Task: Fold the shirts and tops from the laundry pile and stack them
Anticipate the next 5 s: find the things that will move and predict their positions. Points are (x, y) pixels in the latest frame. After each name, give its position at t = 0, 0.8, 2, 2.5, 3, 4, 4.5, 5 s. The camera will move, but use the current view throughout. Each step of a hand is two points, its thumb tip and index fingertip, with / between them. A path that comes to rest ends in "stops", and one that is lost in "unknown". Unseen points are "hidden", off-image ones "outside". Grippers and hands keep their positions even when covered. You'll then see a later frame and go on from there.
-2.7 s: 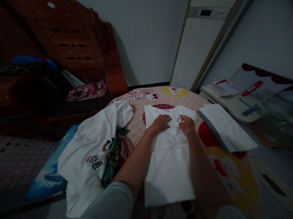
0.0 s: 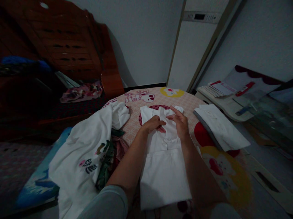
plain white top: (165, 153) (168, 153) (171, 154) (171, 153) (169, 152) (166, 153) stops
left hand: (168, 125)/(165, 126) (162, 120)/(158, 121) (155, 120)/(155, 119) (153, 120)/(153, 118) (153, 120)/(153, 118) (153, 120)/(153, 118) (153, 118)/(153, 116) (149, 117)/(151, 114)
right hand: (173, 114)/(171, 108) (191, 106)/(189, 102) (182, 106)/(178, 106) (178, 109)/(175, 109) (172, 130)/(173, 134) (173, 136)/(171, 139) (171, 142)/(171, 145) (168, 143)/(166, 142)

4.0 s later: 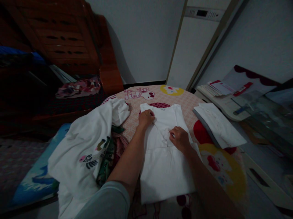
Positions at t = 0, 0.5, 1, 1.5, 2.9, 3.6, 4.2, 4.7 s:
plain white top: (166, 150) (166, 150) (165, 149) (167, 147) (169, 132) (165, 127) (164, 128) (163, 129)
left hand: (153, 118)/(153, 116) (153, 116)/(153, 114) (149, 115)/(151, 112) (160, 136)/(159, 136) (153, 110)/(153, 107) (163, 128)/(163, 119) (142, 112)/(138, 106) (144, 111)/(143, 110)
right hand: (173, 134)/(171, 136) (171, 139)/(170, 142) (168, 140)/(166, 140) (183, 144)/(177, 140) (187, 108)/(184, 106) (170, 126)/(169, 120) (182, 112)/(180, 113) (176, 110)/(177, 110)

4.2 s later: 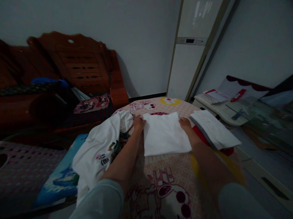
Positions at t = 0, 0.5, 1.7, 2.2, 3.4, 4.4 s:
left hand: (145, 121)/(141, 116) (147, 119)/(145, 119) (148, 141)/(146, 135) (150, 150)/(149, 138) (151, 136)/(149, 130) (153, 142)/(153, 134)
right hand: (180, 119)/(179, 120) (175, 117)/(175, 118) (189, 141)/(189, 136) (189, 144)/(188, 137) (189, 131)/(188, 126) (184, 139)/(182, 136)

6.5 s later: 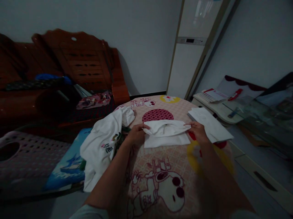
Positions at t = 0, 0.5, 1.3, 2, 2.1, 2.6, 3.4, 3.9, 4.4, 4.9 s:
left hand: (146, 132)/(149, 129) (142, 136)/(148, 134) (161, 135)/(162, 127) (155, 155)/(157, 144) (155, 156)/(157, 144) (155, 156)/(157, 144) (156, 155)/(157, 144) (155, 155)/(157, 143) (154, 155)/(157, 144) (150, 139)/(149, 129)
right hand: (186, 128)/(188, 125) (189, 130)/(185, 130) (171, 130)/(170, 125) (177, 152)/(176, 143) stops

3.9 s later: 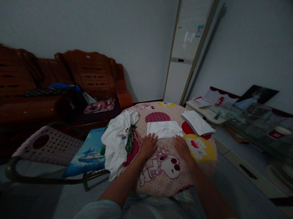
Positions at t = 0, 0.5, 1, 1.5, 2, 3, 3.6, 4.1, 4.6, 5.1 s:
plain white top: (164, 130) (164, 130) (164, 128) (164, 130) (163, 131) (163, 131) (163, 131) (182, 124) (194, 123) (194, 121)
left hand: (157, 145)/(158, 137) (156, 146)/(158, 137) (152, 133)/(151, 126) (155, 132)/(154, 126) (155, 132)/(154, 126) (152, 129)/(153, 126) (148, 125)/(149, 123) (148, 125)/(150, 123) unknown
right hand: (175, 143)/(172, 137) (175, 144)/(173, 138) (174, 144)/(172, 138) (175, 139)/(172, 136) (166, 131)/(166, 126) (166, 122)/(164, 122) (163, 124)/(164, 123) (187, 116)/(187, 116) (200, 116)/(201, 115) (200, 117)/(202, 114)

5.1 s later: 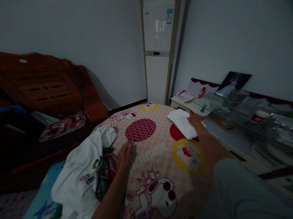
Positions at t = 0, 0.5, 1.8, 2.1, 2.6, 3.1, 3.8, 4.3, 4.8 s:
white T-shirt with cartoon print: (82, 171) (82, 171) (76, 172) (77, 172) (108, 177) (119, 172) (126, 177) (128, 175) (137, 164)
left hand: (130, 145)/(132, 142) (131, 146)/(133, 143) (101, 155)/(97, 148) (94, 155)/(93, 154) (139, 149)/(140, 148) (119, 158)/(118, 157) (133, 158)/(132, 153) (132, 160)/(133, 160) (129, 164)/(132, 154)
right hand: (188, 117)/(189, 113) (183, 120)/(182, 117) unknown

